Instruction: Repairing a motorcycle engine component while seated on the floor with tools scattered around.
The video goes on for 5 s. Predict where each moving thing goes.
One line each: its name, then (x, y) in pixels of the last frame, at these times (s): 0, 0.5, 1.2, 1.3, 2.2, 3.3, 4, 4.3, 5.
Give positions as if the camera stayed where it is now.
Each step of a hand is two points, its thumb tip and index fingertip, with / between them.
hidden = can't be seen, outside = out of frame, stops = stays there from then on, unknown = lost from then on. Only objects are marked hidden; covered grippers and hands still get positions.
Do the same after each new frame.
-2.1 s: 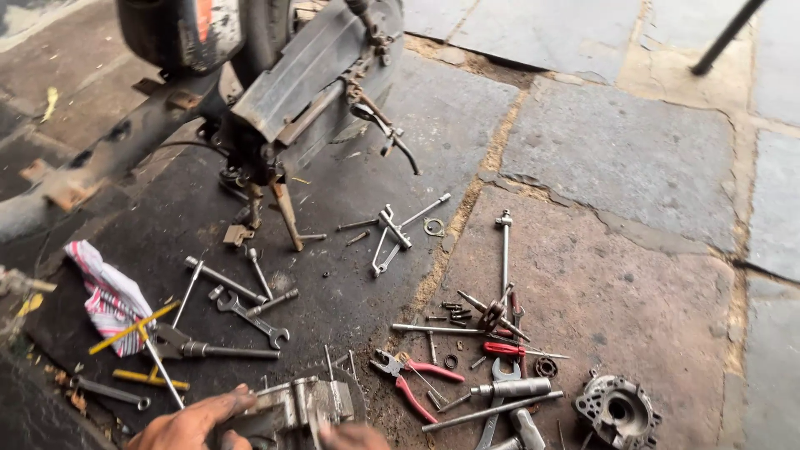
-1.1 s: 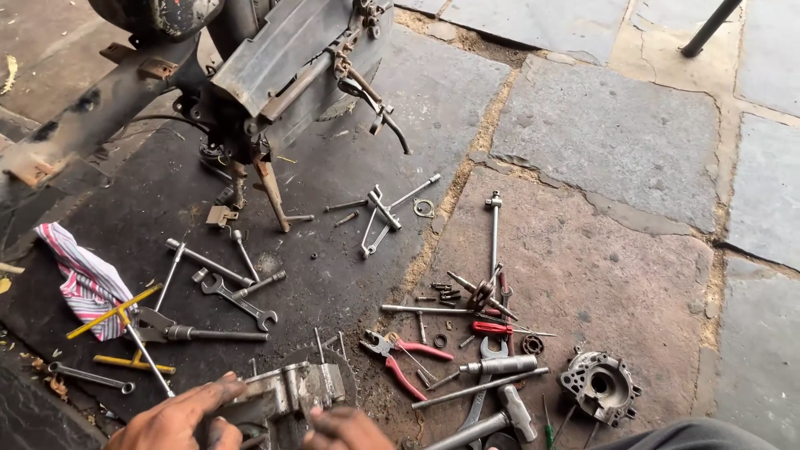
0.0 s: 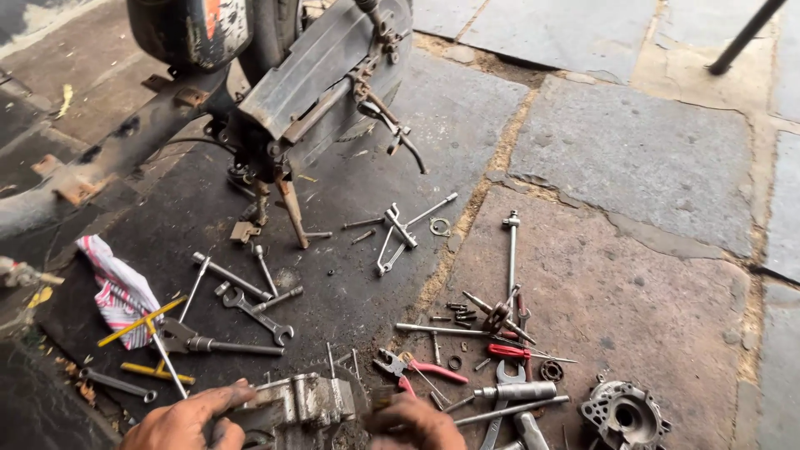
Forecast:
flat metal scraper blade: (365, 413) (344, 426) (328, 428) (334, 413) (342, 398) (353, 368) (357, 376) (332, 369) (337, 389)
left hand: (221, 429)/(238, 400) (223, 434)/(244, 395) (239, 429)/(252, 394) (245, 429)/(250, 393) (254, 429)/(262, 385) (239, 415)/(258, 380) (239, 415)/(258, 382) (241, 413)/(260, 379) (235, 421)/(253, 389)
right hand: (379, 418)/(371, 409) (344, 438)/(343, 414) (339, 443)/(331, 438) (337, 426)/(336, 421) (337, 407)/(340, 394) (356, 377)/(356, 372) (359, 379)/(357, 377) (339, 382)/(340, 376) (340, 396)/(343, 395)

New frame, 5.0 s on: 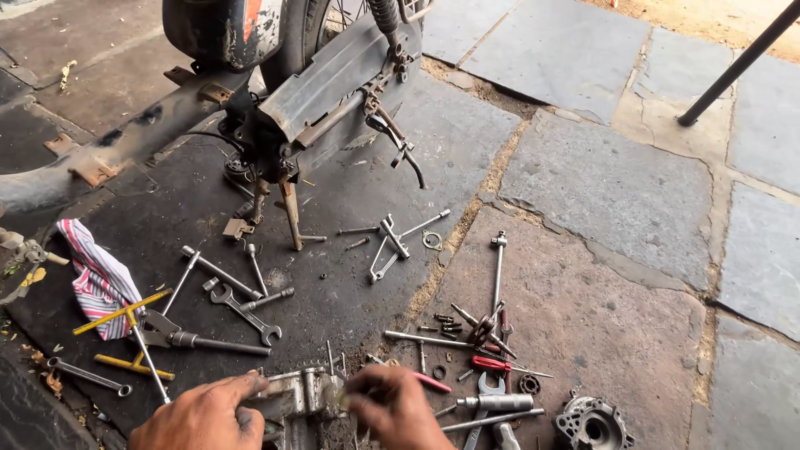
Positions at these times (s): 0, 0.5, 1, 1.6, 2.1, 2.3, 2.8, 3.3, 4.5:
silver engine crankcase: (298, 405) (300, 402) (296, 406) (297, 412) (302, 401) (307, 391) (309, 389) (268, 388) (237, 418)
flat metal scraper blade: (340, 394) (363, 366) (365, 393) (344, 380) (361, 352) (357, 364) (353, 374) (369, 338) (353, 390)
left hand: (242, 418)/(257, 390) (246, 409)/(259, 383) (245, 413)/(256, 387) (237, 425)/(250, 390) (245, 414)/(253, 384) (260, 399)/(265, 377) (264, 388)/(267, 368) (249, 367)/(244, 362) (222, 430)/(228, 405)
right hand: (343, 400)/(345, 400) (373, 383)/(365, 375) (370, 404)/(373, 390) (352, 383)/(345, 373) (372, 371)/(367, 353) (365, 373)/(363, 361) (359, 375)/(357, 365) (390, 360)/(382, 327) (365, 386)/(359, 375)

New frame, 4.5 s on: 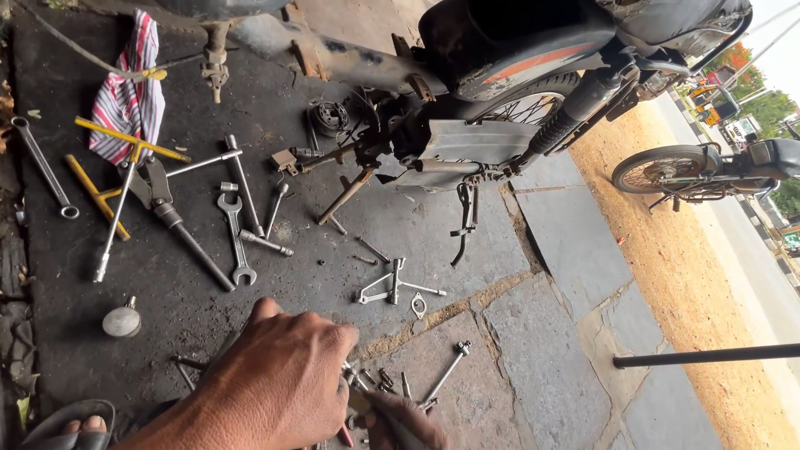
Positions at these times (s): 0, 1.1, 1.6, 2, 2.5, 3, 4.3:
silver engine crankcase: (340, 385) (358, 385) (350, 380) (352, 389) (344, 401) (333, 404) (346, 372)
flat metal scraper blade: (362, 402) (354, 382) (343, 358) (363, 379) (361, 380) (357, 396) outside
left hand: (333, 390)/(325, 362) (346, 377)/(338, 360) (344, 366)/(340, 358) (346, 369)/(347, 339) (351, 360)/(362, 316) (347, 357)/(361, 331) (367, 359)/(357, 326)
right hand: (378, 408)/(376, 393) (370, 399)/(367, 400) (356, 388)/(360, 372) (359, 399)/(366, 383) (364, 410)/(370, 388) (355, 406)/(360, 379) outside

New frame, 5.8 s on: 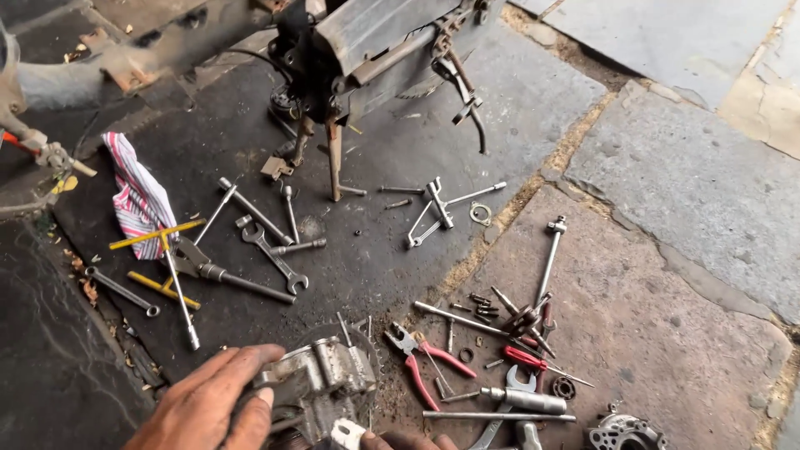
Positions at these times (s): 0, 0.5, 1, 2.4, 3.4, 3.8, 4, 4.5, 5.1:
silver engine crankcase: (312, 394) (303, 395) (289, 389) (301, 393) (305, 383) (300, 382) (300, 375) (295, 384) (301, 384)
flat metal scraper blade: hidden hidden (314, 420) hidden (323, 426) (315, 415) (311, 404) (353, 400) (341, 407)
left hand: (262, 390)/(272, 353) (261, 421)/(270, 363) (267, 418)/(269, 366) (244, 406)/(253, 365) (254, 394)/(256, 355) (261, 394)/(263, 352) (262, 394)/(268, 352) (257, 391)/(258, 349) (264, 402)/(268, 367)

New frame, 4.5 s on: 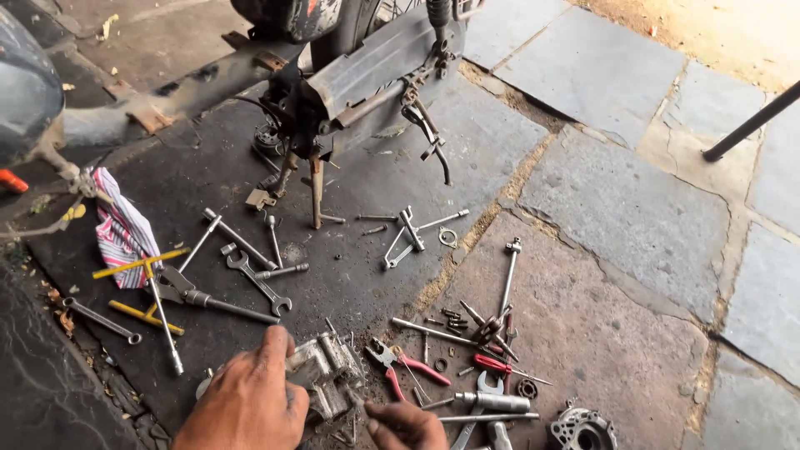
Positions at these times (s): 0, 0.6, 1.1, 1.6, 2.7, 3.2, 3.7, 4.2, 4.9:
silver engine crankcase: (318, 378) (321, 378) (317, 376) (318, 375) (317, 372) (321, 374) (329, 374) (289, 356) (265, 395)
flat metal scraper blade: (358, 401) (348, 407) (351, 400) (358, 417) (333, 397) (335, 411) (343, 402) (361, 357) (321, 347)
left hand: (287, 383)/(283, 350) (292, 393)/(292, 365) (295, 387)/(286, 357) (303, 380)/(282, 340) (291, 381)/(288, 350) (286, 378)/(285, 344) (292, 377)/(292, 348) (272, 314)/(262, 322) (260, 331)/(251, 338)
right hand: (374, 424)/(370, 404) (366, 437)/(355, 408) (368, 430)/(351, 400) (373, 431)/(363, 409) (361, 424)/(373, 407) (354, 437)/(366, 420) (359, 428)/(355, 406) (380, 365)/(373, 350) (348, 336)/(330, 333)

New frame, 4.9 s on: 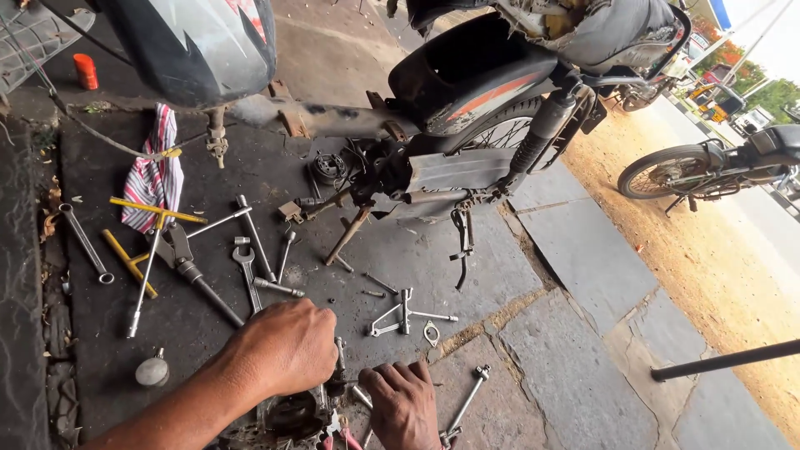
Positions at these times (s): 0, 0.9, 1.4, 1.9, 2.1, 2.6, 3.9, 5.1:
silver engine crankcase: (298, 406) hidden hidden (335, 397) (318, 389) (311, 400) (332, 393) (319, 402)
flat metal scraper blade: (348, 384) hidden hidden (388, 389) (379, 383) (367, 404) (371, 421) hidden
right hand: (374, 385)/(364, 376) (337, 361)/(334, 348) unknown

